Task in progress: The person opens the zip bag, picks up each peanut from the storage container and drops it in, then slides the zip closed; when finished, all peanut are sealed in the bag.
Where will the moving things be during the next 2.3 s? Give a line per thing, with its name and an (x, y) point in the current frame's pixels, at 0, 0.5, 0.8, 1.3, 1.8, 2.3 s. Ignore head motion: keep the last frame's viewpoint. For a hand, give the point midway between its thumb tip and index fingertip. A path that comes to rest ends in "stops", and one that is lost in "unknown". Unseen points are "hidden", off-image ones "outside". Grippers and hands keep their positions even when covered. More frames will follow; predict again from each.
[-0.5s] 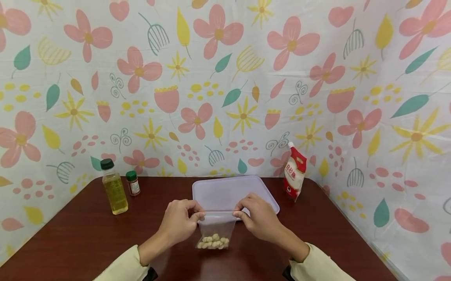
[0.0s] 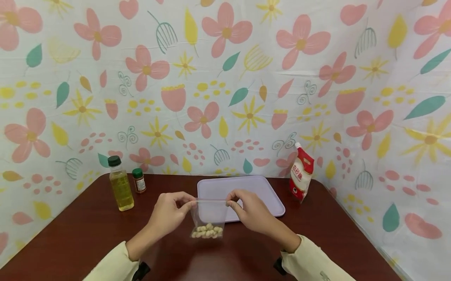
clear zip bag of peanuts: (209, 219) (186, 206) (178, 201) stops
left hand: (204, 202) (182, 191) (174, 189) (171, 189) (176, 184) (174, 181)
right hand: (234, 204) (210, 189) (201, 188) (197, 186) (200, 183) (202, 182)

